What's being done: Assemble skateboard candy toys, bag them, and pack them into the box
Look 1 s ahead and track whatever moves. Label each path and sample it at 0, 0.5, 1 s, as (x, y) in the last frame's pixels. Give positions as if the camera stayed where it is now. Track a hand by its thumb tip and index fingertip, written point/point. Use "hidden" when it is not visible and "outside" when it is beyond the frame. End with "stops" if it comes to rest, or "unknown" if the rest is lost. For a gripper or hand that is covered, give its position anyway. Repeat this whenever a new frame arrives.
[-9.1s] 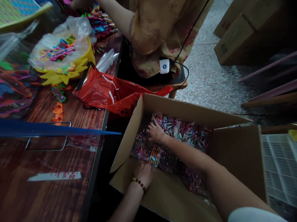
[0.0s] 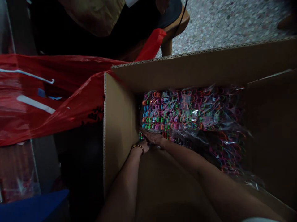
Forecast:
right hand: (146, 137)/(139, 133) (148, 149)/(142, 142) (159, 148)/(155, 137)

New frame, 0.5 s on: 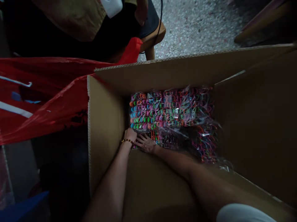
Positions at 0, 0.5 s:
right hand: (139, 149)/(133, 142) (149, 147)/(145, 137)

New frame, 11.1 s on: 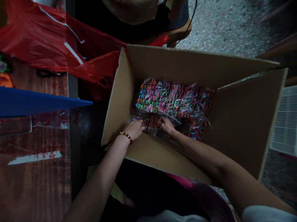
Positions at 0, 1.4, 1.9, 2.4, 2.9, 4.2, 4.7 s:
left hand: (144, 127)/(144, 124) (155, 127)/(160, 124) (158, 127)/(160, 127) (154, 119)/(156, 121) (153, 118)/(154, 121) (154, 113)/(155, 115) (156, 112)/(156, 116)
right hand: (160, 123)/(159, 124) (160, 128)/(160, 129) (162, 129)/(162, 131) (160, 131)/(163, 128) (151, 134)/(157, 129) (154, 136)/(155, 134) (158, 140)/(157, 143)

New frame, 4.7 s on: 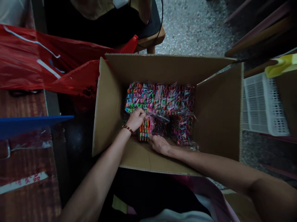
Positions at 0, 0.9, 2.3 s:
clear bag of colorful skateboard toys: (146, 128) (126, 123) (140, 106)
left hand: (144, 115)/(144, 118) (64, 124)/(63, 142) (137, 130)/(131, 110)
right hand: (150, 141)/(150, 144) (144, 125)/(138, 88) (135, 103)/(143, 83)

